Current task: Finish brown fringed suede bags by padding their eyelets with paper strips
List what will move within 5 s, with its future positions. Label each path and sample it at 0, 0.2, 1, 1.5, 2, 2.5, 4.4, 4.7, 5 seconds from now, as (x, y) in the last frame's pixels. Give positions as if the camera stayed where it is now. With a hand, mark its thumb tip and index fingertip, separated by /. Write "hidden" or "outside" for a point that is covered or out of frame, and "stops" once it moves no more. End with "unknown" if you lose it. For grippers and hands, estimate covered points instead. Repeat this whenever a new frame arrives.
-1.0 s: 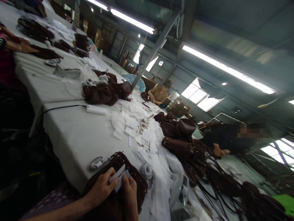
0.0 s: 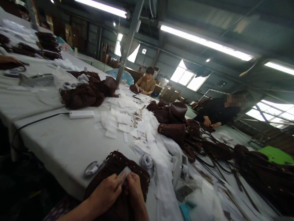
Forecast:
brown fringed suede bag: (118, 182) (118, 182) (115, 194) (116, 189) (117, 188) (116, 186) (115, 192) (115, 188) (114, 189)
white paper strip: (124, 174) (125, 172) (126, 179) (124, 179) (126, 177) (124, 179) (124, 183) stops
left hand: (121, 183)/(127, 174) (124, 183)/(128, 176) (130, 176)/(123, 183) (129, 176)/(125, 181) (129, 174)/(125, 179) (127, 176)/(124, 181) (126, 182)/(124, 188) (126, 183)/(124, 187) (125, 187)/(124, 190)
right hand: (127, 168)/(125, 180) (127, 168)/(124, 179) (130, 173)/(127, 182) (133, 165)/(127, 177) (130, 163)/(128, 171) (132, 167)/(126, 176) unknown

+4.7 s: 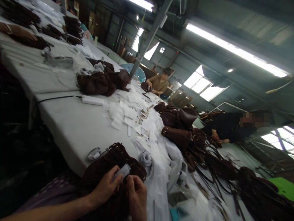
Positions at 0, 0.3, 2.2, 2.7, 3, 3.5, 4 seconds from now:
brown fringed suede bag: (114, 175) (112, 176) (112, 184) (113, 182) (113, 183) (111, 183) (111, 178)
left hand: (125, 173)/(122, 177) (123, 177)/(121, 179) (118, 179)/(116, 187) (117, 178)/(114, 186) (117, 179)/(114, 186) (116, 179)/(115, 181) (117, 182)/(117, 180)
right hand: (129, 176)/(125, 183) (124, 172)/(121, 185) unknown

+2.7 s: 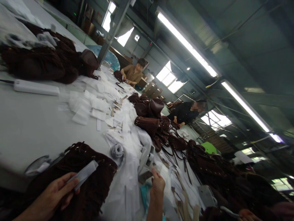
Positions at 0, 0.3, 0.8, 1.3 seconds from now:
left hand: (80, 178)/(78, 187) (80, 179)/(79, 186) (79, 179)/(79, 181) (80, 182)/(81, 179)

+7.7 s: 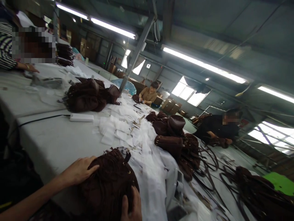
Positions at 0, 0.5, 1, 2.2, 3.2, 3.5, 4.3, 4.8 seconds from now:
left hand: (100, 164)/(99, 161) (118, 170)/(120, 158) unknown
right hand: (129, 195)/(133, 187) (122, 178)/(127, 170) (117, 174)/(114, 173) (126, 171)/(120, 180) (114, 175)/(112, 181) (115, 175)/(112, 181) unknown

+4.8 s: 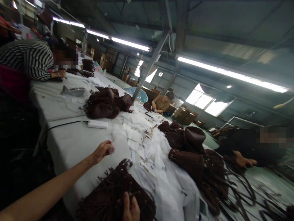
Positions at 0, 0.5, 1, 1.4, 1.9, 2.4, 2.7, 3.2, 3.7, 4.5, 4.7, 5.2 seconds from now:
brown fringed suede bag: (117, 198) (117, 209) (116, 213) (118, 208) (116, 207) (117, 207) (116, 207) stops
white paper strip: (110, 148) (124, 200) (123, 187) (118, 210) (122, 204) (126, 205) (125, 203) (126, 202) (128, 200) (123, 206) (123, 207) (121, 197)
left hand: (113, 146)/(112, 146) (128, 188)/(130, 186) (123, 186)/(129, 182) (121, 204)/(125, 202) (134, 185)/(135, 196) (130, 193)/(131, 199) (130, 194)/(131, 200) (127, 199)/(130, 195) (127, 196)/(127, 198) unknown
right hand: (127, 193)/(122, 197) (125, 198)/(123, 192) (125, 198)/(124, 192) (136, 195)/(134, 190) (130, 198)/(133, 193) (133, 207)/(131, 209) (132, 206)/(134, 205) (132, 206)/(133, 203) (124, 211)/(125, 199) (129, 193)/(125, 197) (130, 193)/(126, 196) (126, 189)/(124, 198)

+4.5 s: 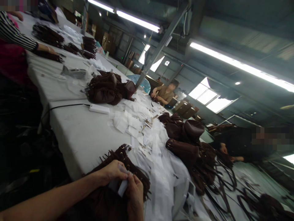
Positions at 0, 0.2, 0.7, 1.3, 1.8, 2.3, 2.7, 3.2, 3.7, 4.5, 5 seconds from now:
brown fringed suede bag: (118, 183) (117, 183) (117, 183) (117, 183) (116, 184) (116, 183) (115, 184) (115, 184) (115, 184) (116, 189) (115, 189)
white paper strip: (123, 181) (123, 182) (122, 173) (121, 173) (124, 177) (125, 176) (122, 177) (122, 178) (122, 175) (121, 178) (121, 179)
right hand: (129, 171)/(125, 174) (130, 172)/(126, 173) (127, 168)/(125, 175) (127, 169)/(124, 175) (126, 173)/(125, 178) (129, 174)/(125, 179) (129, 173)/(123, 176) (127, 173)/(122, 181) (129, 172)/(122, 184) outside unknown

